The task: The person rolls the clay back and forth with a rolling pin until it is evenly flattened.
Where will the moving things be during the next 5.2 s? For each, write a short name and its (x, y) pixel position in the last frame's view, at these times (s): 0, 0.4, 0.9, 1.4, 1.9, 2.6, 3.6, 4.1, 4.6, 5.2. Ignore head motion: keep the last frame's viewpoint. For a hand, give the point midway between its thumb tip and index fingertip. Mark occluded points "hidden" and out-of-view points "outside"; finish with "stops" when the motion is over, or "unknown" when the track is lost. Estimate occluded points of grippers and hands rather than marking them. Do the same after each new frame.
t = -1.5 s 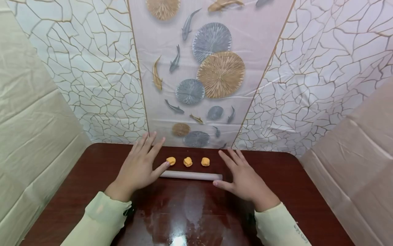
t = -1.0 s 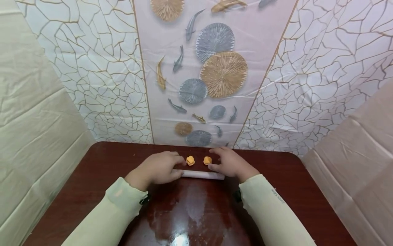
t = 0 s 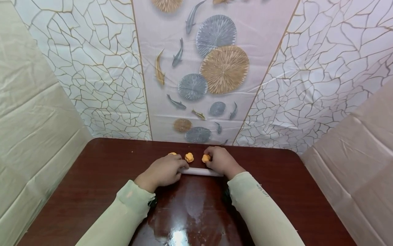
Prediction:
pale pink rolling pin: (189, 171) (189, 171) (189, 171) (189, 171) (190, 170) (190, 170) (193, 181) (193, 182) (193, 182) (193, 186)
orange clay piece: (206, 158) (200, 168) (196, 187) stops
left hand: (188, 170) (185, 169) (185, 169) (185, 169) (183, 169) (182, 169) (187, 179) (192, 178) (193, 179) unknown
right hand: (209, 158) (203, 170) (198, 187) (199, 185) (211, 171) (212, 170) (215, 184) (206, 181) (204, 182) (203, 186)

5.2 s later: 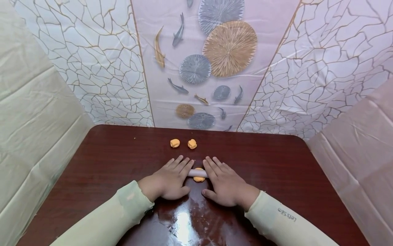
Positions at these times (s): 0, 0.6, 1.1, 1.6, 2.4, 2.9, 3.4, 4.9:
pale pink rolling pin: (196, 174) (196, 177) (196, 179) (197, 182) (197, 185) (197, 187) (197, 186) (197, 178)

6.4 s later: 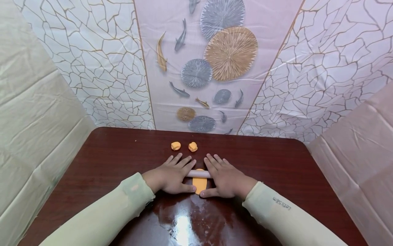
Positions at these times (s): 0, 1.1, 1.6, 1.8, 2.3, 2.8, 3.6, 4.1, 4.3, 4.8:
pale pink rolling pin: (198, 174) (198, 167) (199, 166) (198, 167) (198, 168) (197, 172) (196, 183) (196, 190) (196, 191) (196, 193)
left hand: (200, 173) (198, 155) (197, 152) unknown

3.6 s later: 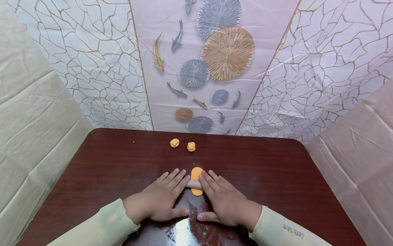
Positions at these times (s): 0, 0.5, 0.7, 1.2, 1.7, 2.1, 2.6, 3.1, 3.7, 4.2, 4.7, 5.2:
pale pink rolling pin: (194, 184) (194, 191) (194, 192) (194, 194) (194, 187) (194, 180) (194, 172) (195, 167) (194, 166) (195, 163) (194, 159) (195, 160)
right hand: (202, 194) (201, 209) (203, 213) (204, 217) (201, 203) (201, 185) (200, 164) (200, 154) (199, 153) (202, 161) (203, 166) (203, 191)

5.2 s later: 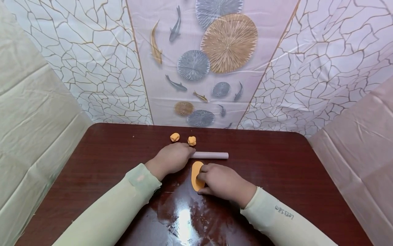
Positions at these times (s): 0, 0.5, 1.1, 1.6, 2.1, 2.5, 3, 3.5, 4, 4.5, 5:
orange clay piece: (198, 176) (198, 176) (199, 175) (198, 174) (197, 162) (230, 139) (249, 147) (247, 151) stops
left hand: (196, 154) (194, 155) (190, 153) (187, 150) (187, 151) (188, 153) stops
right hand: (203, 187) (204, 187) (202, 187) (203, 185) (207, 164) (239, 136) (258, 152) (241, 154) (198, 140) (194, 140) (200, 139)

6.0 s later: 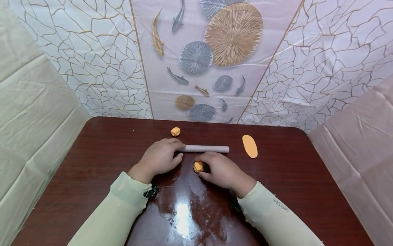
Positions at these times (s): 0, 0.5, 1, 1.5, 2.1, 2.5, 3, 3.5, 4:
pale pink rolling pin: (196, 148) (196, 148) (196, 148) (196, 149) (197, 160) (196, 161) (196, 163) (196, 168) (195, 171)
left hand: (188, 151) (186, 143) (188, 147) (187, 151) (190, 158) (191, 163) (195, 164) (196, 174) (194, 183)
right hand: (201, 166) (209, 151) (214, 147) (215, 148) (216, 162) (215, 164) (209, 163) unknown

